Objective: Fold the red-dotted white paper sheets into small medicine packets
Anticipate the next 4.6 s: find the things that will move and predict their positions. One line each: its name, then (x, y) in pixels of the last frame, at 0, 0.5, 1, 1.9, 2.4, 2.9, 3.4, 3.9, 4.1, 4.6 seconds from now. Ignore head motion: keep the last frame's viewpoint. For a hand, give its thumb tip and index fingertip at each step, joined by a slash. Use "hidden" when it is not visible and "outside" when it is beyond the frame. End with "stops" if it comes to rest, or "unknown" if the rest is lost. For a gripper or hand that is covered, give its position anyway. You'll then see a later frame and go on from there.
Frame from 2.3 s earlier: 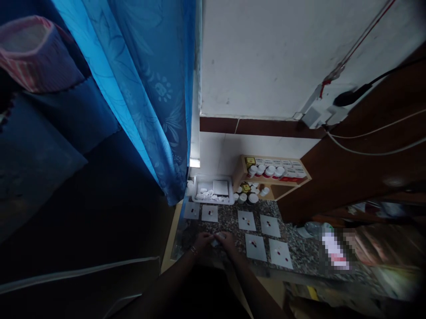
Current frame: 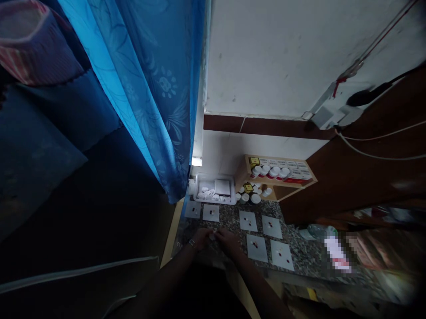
folded white paper packet: (214, 234) (215, 237) (215, 236) (216, 231) (220, 224) (218, 226) stops
left hand: (216, 230)/(213, 235) (217, 230)/(213, 233) (216, 227)/(213, 232) (219, 231)/(215, 230) (219, 223)/(217, 223) (221, 229)/(216, 222) (218, 229)/(218, 224) (216, 232)/(218, 232) (216, 232)/(216, 234) (219, 234)/(215, 235)
right hand: (218, 236)/(215, 237) (215, 232)/(216, 238) (214, 235)/(218, 241) (220, 237)/(216, 238) (220, 226)/(219, 230) (220, 229)/(220, 227) (221, 229)/(222, 231) (221, 232)/(221, 233) (221, 232)/(221, 234) (222, 236)/(218, 232)

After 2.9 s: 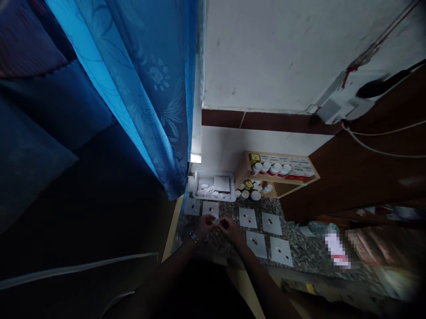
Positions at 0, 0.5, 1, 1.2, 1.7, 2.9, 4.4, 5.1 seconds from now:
left hand: (220, 227)/(215, 220) (217, 227)/(217, 222) (215, 230)/(217, 230) (215, 229)/(215, 231) (218, 232)/(214, 233) (217, 230)/(216, 231) (219, 215)/(217, 221) (219, 217)/(215, 225)
right hand: (219, 226)/(219, 225) (220, 227)/(221, 229) (220, 229)/(220, 231) (220, 230)/(220, 231) (221, 234)/(217, 230) (222, 231)/(219, 230) (224, 218)/(226, 209) (220, 218)/(217, 223)

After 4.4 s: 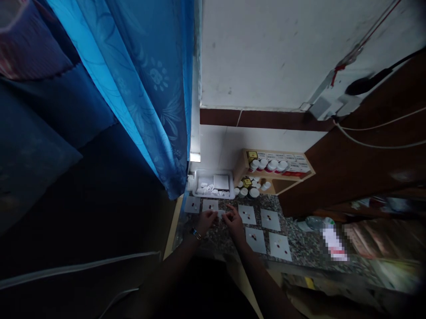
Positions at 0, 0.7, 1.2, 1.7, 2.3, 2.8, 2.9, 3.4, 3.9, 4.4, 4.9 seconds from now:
folded white paper packet: (221, 214) (219, 218) (228, 194) (229, 194) hidden hidden hidden hidden hidden hidden hidden
red-dotted white paper sheet: (247, 214) (247, 214) (247, 214) (247, 214) (246, 213) (217, 230) (216, 230) stops
right hand: (223, 214)/(225, 205) (219, 214)/(217, 219) (230, 190)/(229, 193) (232, 189)/(231, 189) (237, 224)/(238, 219) (218, 253)/(214, 243) (218, 251)/(213, 244) (217, 232)/(212, 228) (214, 240)/(210, 232) (223, 242)/(217, 235) (222, 242)/(217, 237)

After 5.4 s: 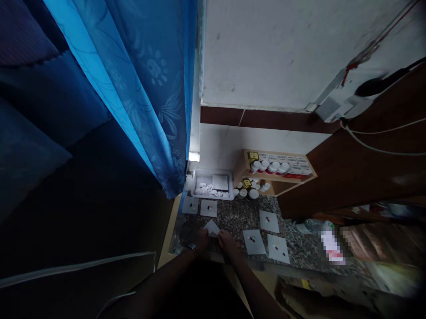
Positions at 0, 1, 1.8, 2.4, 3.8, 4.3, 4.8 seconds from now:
left hand: (207, 234)/(207, 237) (214, 246)/(214, 233) (212, 246)/(214, 234) (212, 250)/(215, 240) (208, 231)/(209, 233) (210, 227)/(209, 224) (210, 228)/(211, 228)
right hand: (220, 238)/(217, 238) (219, 229)/(219, 231) (220, 236)/(213, 230) (218, 236)/(213, 231) (216, 231)/(215, 232) stops

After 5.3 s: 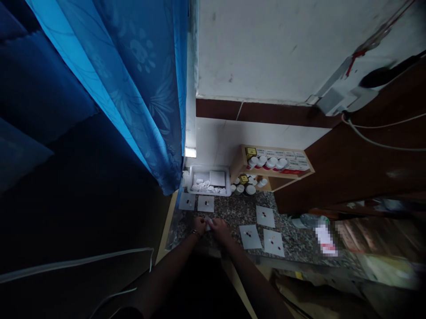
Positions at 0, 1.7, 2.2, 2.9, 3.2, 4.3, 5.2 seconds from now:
left hand: (205, 223)/(207, 226) (204, 218)/(205, 218) (203, 218)/(203, 220) (206, 225)/(206, 228) (206, 230)/(207, 231) (209, 233)/(211, 227) (208, 245)/(210, 228)
right hand: (213, 228)/(209, 222) (213, 231)/(211, 231) (211, 231)/(205, 226) (211, 231)/(206, 226) (211, 233)/(206, 226) (213, 228)/(212, 229) (211, 231)/(208, 221)

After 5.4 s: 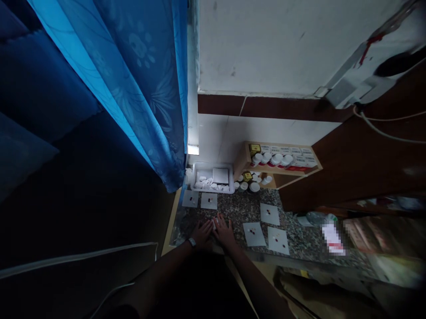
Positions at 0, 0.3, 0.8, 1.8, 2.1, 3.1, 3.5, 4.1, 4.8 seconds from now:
left hand: (212, 241)/(215, 226) (212, 242)/(215, 227) (213, 230)/(214, 227) (214, 227)/(214, 228) (215, 231)/(215, 231) (214, 217)/(213, 224) (214, 217)/(214, 223) unknown
right hand: (214, 230)/(213, 218) (226, 223)/(227, 218) (215, 225)/(214, 225) unknown

